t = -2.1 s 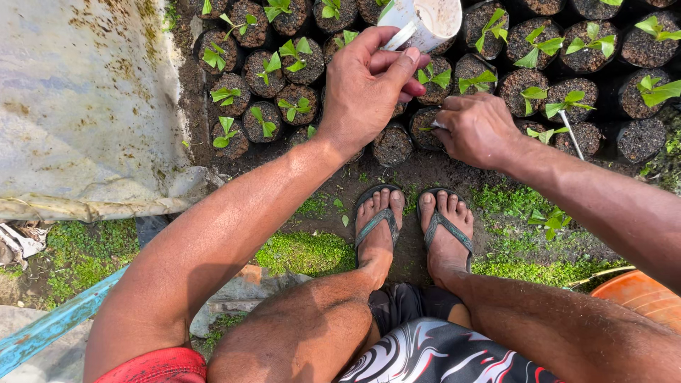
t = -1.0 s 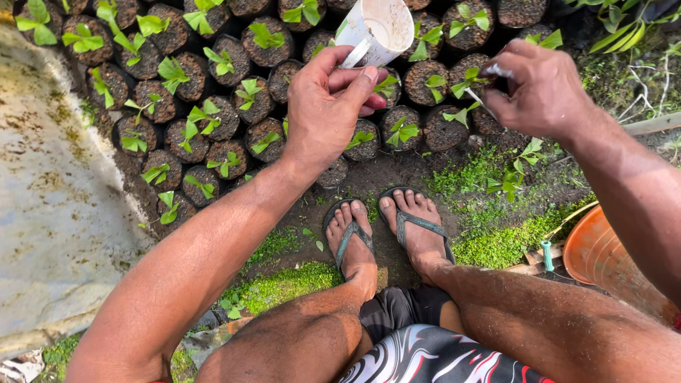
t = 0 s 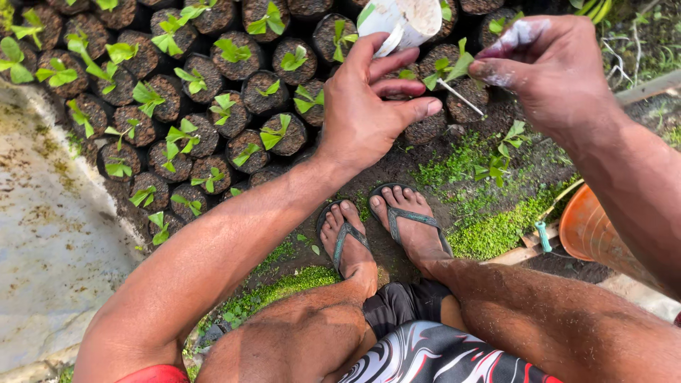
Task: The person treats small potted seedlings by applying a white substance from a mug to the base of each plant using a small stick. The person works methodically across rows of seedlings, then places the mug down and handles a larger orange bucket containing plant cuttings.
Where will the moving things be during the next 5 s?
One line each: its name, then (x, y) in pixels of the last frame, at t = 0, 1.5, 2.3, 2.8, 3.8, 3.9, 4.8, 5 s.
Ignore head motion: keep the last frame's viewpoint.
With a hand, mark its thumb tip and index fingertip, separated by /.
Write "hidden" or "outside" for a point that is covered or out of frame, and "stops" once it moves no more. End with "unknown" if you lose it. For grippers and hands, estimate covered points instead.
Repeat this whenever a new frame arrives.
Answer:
white mug: (401, 18) (428, 26) (371, 48) (323, 69) (193, 129) (192, 130) (239, 87) (289, 70)
green leafy cutting: (460, 66) (476, 89) (410, 43) hidden hidden hidden (304, 179) (318, 181)
left hand: (432, 105)/(391, 36) (446, 100)/(414, 42) (376, 114)/(358, 70) (337, 129)/(320, 88) (213, 158)/(179, 133) (213, 158)/(178, 133) (258, 134)/(233, 101) (296, 123)/(279, 88)
right hand: (474, 68)/(483, 58) (474, 122)/(507, 50) (428, 38)/(422, 36) (352, 72)/(351, 61) (306, 174)/(309, 161) (308, 172)/(312, 159) (334, 174)/(329, 166) (353, 183)/(339, 167)

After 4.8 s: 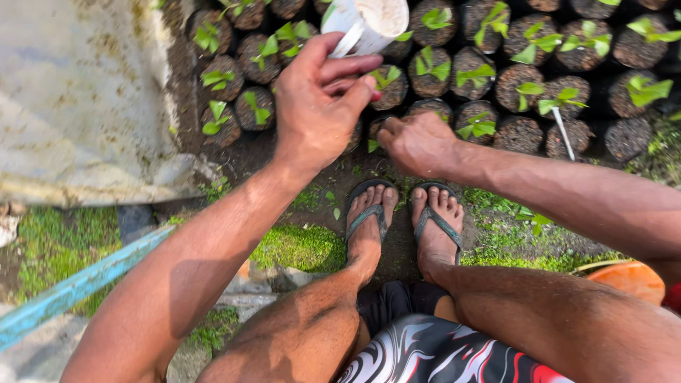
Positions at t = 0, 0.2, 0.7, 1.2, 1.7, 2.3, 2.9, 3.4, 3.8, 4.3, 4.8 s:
white mug: (365, 21) (422, 22) (532, 56) (555, 57) (542, 64) (556, 116) (554, 116) (565, 81) (563, 80) (567, 79) (562, 87)
green leafy cutting: (375, 145) (394, 151) hidden hidden hidden (383, 133) stops
green leafy cutting: hidden hidden hidden hidden (595, 163) (600, 123) (618, 116) (630, 112) (601, 115) (610, 117) (610, 117)
green leafy cutting: hidden hidden hidden hidden hidden hidden hidden hidden (561, 193) (561, 193) (529, 196)
left hand: (364, 80)/(348, 35) (406, 82)/(399, 39) (488, 106)/(496, 69) (510, 105)/(519, 70) (502, 110)/(510, 79) (513, 152)/(527, 124) (516, 150)/(527, 123) (524, 124)/(531, 91) (520, 123)/(529, 90) (522, 123)/(532, 89) (521, 136)/(530, 98)
right hand: (395, 151)/(393, 141) (414, 166)/(407, 145) (560, 179)/(566, 170) (564, 180)/(563, 164) (598, 174)/(605, 172) (596, 128)/(604, 131) (568, 128)/(570, 129) (637, 124)/(630, 126) (615, 131)/(607, 131) (608, 162)/(615, 152) (534, 201)/(529, 200)

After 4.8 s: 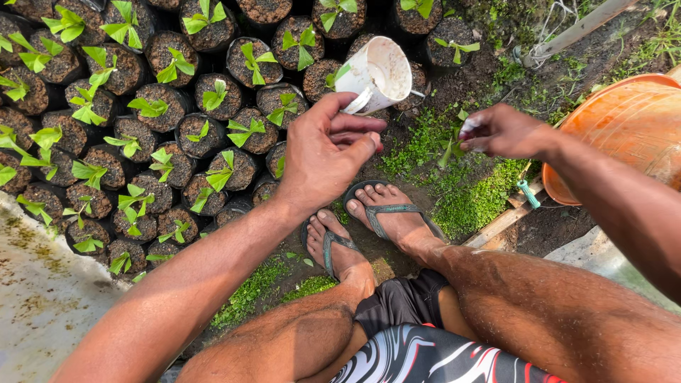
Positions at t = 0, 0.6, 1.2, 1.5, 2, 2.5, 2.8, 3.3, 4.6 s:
white mug: (373, 74) (382, 88) (361, 86) (361, 89) (364, 102) (349, 92) (307, 69) (293, 69) (337, 66)
small white stick: (417, 94) (417, 94) (417, 94) (417, 94) (417, 94) (417, 94) (417, 94) hidden (398, 83)
green leafy cutting: (451, 149) (419, 163) (404, 140) (409, 143) (388, 113) (374, 103) (402, 85) (374, 128) (369, 113)
left hand: (370, 137)/(359, 96) (394, 163)/(373, 107) (378, 158)/(356, 105) (380, 162)/(356, 108) (368, 152)/(357, 123) (349, 143)/(336, 116) (316, 126)/(300, 98) (306, 127)/(290, 100) (335, 123)/(325, 95)
right hand: (463, 146)/(461, 146) (435, 139)/(423, 140) (409, 153)/(407, 143) (406, 155)/(401, 147) (391, 104)/(392, 97) (395, 91)/(386, 82) (416, 71)/(405, 62) (380, 119)/(379, 104) (425, 94)/(436, 87)

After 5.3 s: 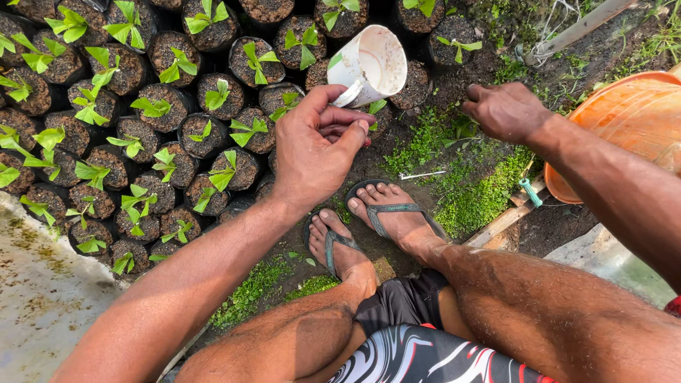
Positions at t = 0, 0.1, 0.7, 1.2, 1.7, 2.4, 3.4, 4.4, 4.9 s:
white mug: (368, 66) (363, 65) (362, 68) (367, 73) (373, 84) (312, 63) (446, 77) (540, 130) (536, 117)
orange bucket: (628, 128) (628, 128) (628, 128) (628, 128) (628, 128) (628, 128) (628, 128) outside outside
green leafy cutting: (464, 130) (468, 126) (422, 122) (405, 129) (398, 82) (406, 78) hidden (489, 69) (489, 69)
left hand: (360, 122)/(349, 91) (358, 121)/(349, 91) (398, 144)/(369, 89) (391, 146)/(369, 95) (394, 156)/(372, 107) (361, 133)/(328, 89) (393, 134)/(385, 118) (454, 139)/(454, 145) (442, 138)/(436, 121)
right hand: (474, 110)/(477, 110) (487, 110)/(477, 106) (453, 134)/(447, 122) (417, 138)/(413, 129) (406, 84)/(396, 75) (428, 83)/(430, 77) (476, 143)/(477, 131) (533, 187)/(534, 179) (518, 184)/(528, 176)

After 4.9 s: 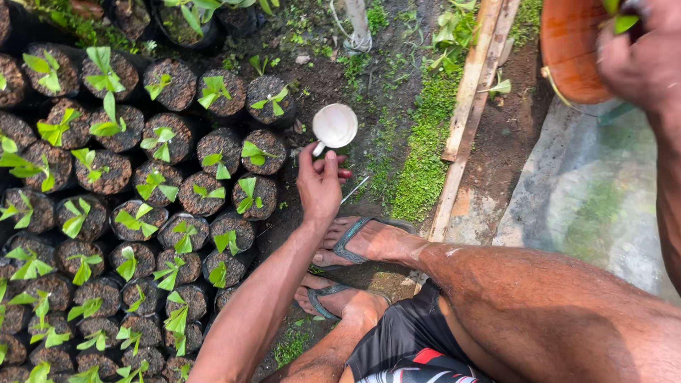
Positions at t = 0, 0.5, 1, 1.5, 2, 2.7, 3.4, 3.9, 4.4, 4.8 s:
white mug: (334, 127) (330, 109) stops
orange bucket: (585, 48) (618, 50) (487, 141) (451, 112) (497, 17) (457, 3) outside outside (442, 19) (441, 28)
green leafy cutting: (620, 15) (614, 44) (608, 72) outside stops
green leafy cutting: (497, 85) (497, 85) hidden hidden hidden (567, 1) (457, 28) (404, 40) stops
bunch of green cuttings: (455, 32) (455, 32) (455, 32) hidden hidden hidden (425, 49) (434, 79) (410, 119) (401, 144)
left hand: (332, 153)/(321, 141) (371, 181)/(355, 160) (390, 189)/(384, 171) (378, 177)/(370, 158) (414, 29)/(398, 15) (398, 5)/outside outside (391, 16)/(387, 21) (394, 15)/(388, 29) (386, 32)/(382, 43)
right hand: (412, 145)/(416, 132) (337, 259)/(331, 245) (475, 138)/(475, 118) (497, 139)/(486, 108) (487, 106)/(483, 73) (556, 53)/(549, 57) (449, 60)/(442, 23) (444, 79)/(434, 55) (419, 117)/(411, 75) (409, 150)/(397, 134)

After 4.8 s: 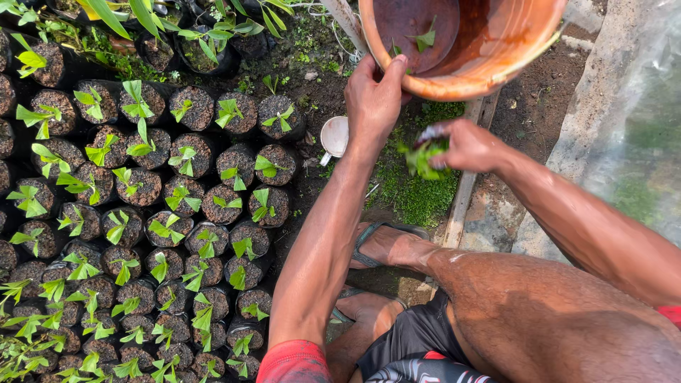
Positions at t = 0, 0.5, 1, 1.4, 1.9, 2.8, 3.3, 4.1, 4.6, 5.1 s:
orange bucket: (460, 40) (446, 48) stops
bunch of green cuttings: (424, 157) (429, 148) (415, 153) (417, 156) (403, 167) (338, 158) (337, 158) (379, 139) (387, 132) (378, 136)
left hand: (399, 56)/(397, 65) (379, 125)/(416, 116) (405, 139)/(407, 122) (403, 153)/(411, 127) (393, 166)/(399, 144) (321, 155)/(326, 136) (318, 154)/(324, 138) (365, 135)/(371, 106) (368, 123)/(384, 91) (347, 119)/(374, 96)
right hand: (432, 165)/(419, 148) (434, 168)/(422, 126) (470, 156)/(445, 106) (492, 95)/(480, 54) (457, 137)/(456, 125) (382, 143)/(378, 112) (376, 138)/(372, 132) (396, 126)/(393, 107) (448, 41)/(448, 34) (401, 114)/(389, 95)

